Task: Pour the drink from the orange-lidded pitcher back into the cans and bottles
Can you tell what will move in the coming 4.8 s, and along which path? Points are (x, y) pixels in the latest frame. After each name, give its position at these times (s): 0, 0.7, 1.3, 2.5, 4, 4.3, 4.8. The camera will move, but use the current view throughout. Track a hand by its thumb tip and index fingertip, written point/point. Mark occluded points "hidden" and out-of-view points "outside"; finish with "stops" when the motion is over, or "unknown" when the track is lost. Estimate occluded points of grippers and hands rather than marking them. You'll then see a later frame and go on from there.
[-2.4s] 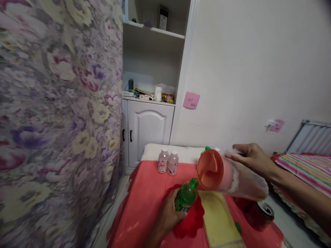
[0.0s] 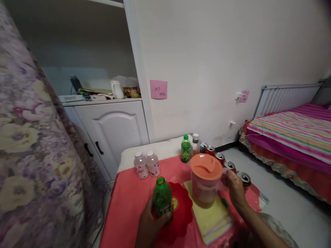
green plastic bottle: (162, 198) (164, 203) (164, 204) (165, 214) stops
green bottle cap: (224, 203) (225, 203) (220, 220) (166, 190) (162, 186) stops
left hand: (169, 211)/(161, 193) (172, 215)/(164, 194) (170, 218)/(164, 196) (171, 232)/(168, 201) (168, 231)/(167, 203) (169, 231)/(167, 203) (171, 231)/(167, 204)
right hand: (227, 170)/(224, 178) (224, 206)/(219, 199) (221, 230)/(217, 220) (170, 194)/(158, 196) (165, 189)/(158, 185) (162, 197)/(167, 187) (160, 196)/(164, 183)

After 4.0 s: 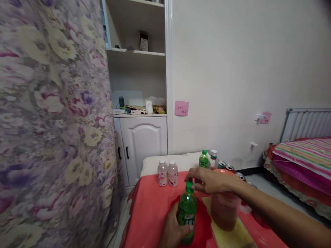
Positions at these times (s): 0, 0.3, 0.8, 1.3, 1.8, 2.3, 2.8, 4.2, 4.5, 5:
green plastic bottle: (187, 213) (188, 213) (188, 214) (187, 213) (186, 213) (187, 206) (193, 169) (195, 168) stops
green bottle cap: (189, 185) (190, 186) (190, 186) (190, 186) (189, 188) (190, 182) (194, 154) stops
left hand: (192, 229)/(190, 206) (193, 231)/(190, 206) (194, 230)/(190, 207) (194, 228)/(189, 206) (193, 227)/(190, 205) (189, 222)/(184, 195) unknown
right hand: (192, 187)/(186, 184) (190, 194)/(193, 187) (188, 191)/(190, 184) (191, 193)/(187, 184) (191, 194)/(190, 190) (191, 190)/(187, 184) (191, 159)/(191, 155) (194, 158)/(193, 155) (194, 156)/(193, 151) (172, 168)/(170, 163)

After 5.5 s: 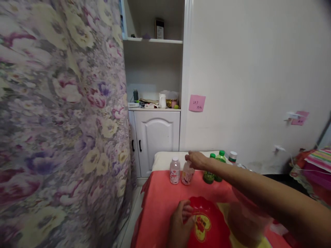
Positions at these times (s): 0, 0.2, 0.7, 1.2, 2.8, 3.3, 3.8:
clear bottle with fruit label: (188, 172) (192, 179) (204, 213) (204, 217) hidden hidden hidden
white bottle cap: (189, 161) (196, 165) (216, 198) (232, 215) (235, 218) (234, 215) (249, 218)
left hand: (192, 218)/(190, 204) (190, 213)/(182, 194) (205, 233)/(198, 200) (200, 225)/(197, 205) unknown
right hand: (190, 166)/(188, 161) (199, 172)/(192, 165) (226, 218)/(217, 195) (229, 216)/(227, 214) (235, 228)/(229, 210) (232, 230)/(227, 204) (243, 229)/(239, 207)

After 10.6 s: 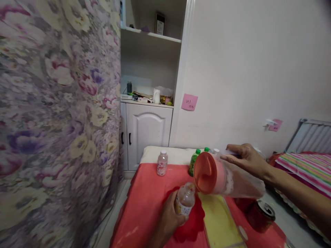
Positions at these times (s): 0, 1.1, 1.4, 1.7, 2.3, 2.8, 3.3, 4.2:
orange-lidded pitcher: (229, 178) (228, 179) (228, 179) (227, 180) (218, 188) (224, 194) stops
left hand: (185, 219)/(184, 193) (185, 219)/(184, 192) (185, 220)/(185, 193) (185, 220)/(185, 192) (185, 217)/(185, 190) (186, 211)/(182, 192) (187, 209)/(182, 190) (185, 208)/(178, 191)
right hand: (221, 156)/(234, 163) (220, 157)/(235, 163) (220, 157)/(234, 163) (219, 158)/(232, 164) (228, 165)/(233, 176) (248, 181)/(249, 193) (247, 189)/(245, 200) (241, 228)/(239, 224)

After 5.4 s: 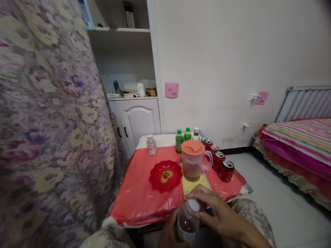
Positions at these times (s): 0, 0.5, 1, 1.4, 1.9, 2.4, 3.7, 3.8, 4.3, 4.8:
clear bottle with fruit label: (188, 223) (196, 233) (200, 235) (197, 239) (196, 237) (196, 235) (190, 231) stops
white bottle cap: (193, 205) (203, 216) (213, 224) (205, 224) (203, 223) (202, 218) (195, 214) stops
left hand: (194, 246)/(187, 207) outside/(196, 212) outside/(199, 215) outside/(196, 215) outside/(193, 217) outside/(193, 215) outside/(188, 212) outside/(188, 213) stops
right hand: (196, 215)/(186, 202) (209, 223)/(195, 217) (219, 231)/(205, 226) (211, 230)/(198, 227) (209, 229)/(198, 228) (205, 229)/(199, 217) (198, 227)/(195, 207) (200, 226)/(193, 201) (198, 224)/(192, 201) (196, 224)/(190, 199)

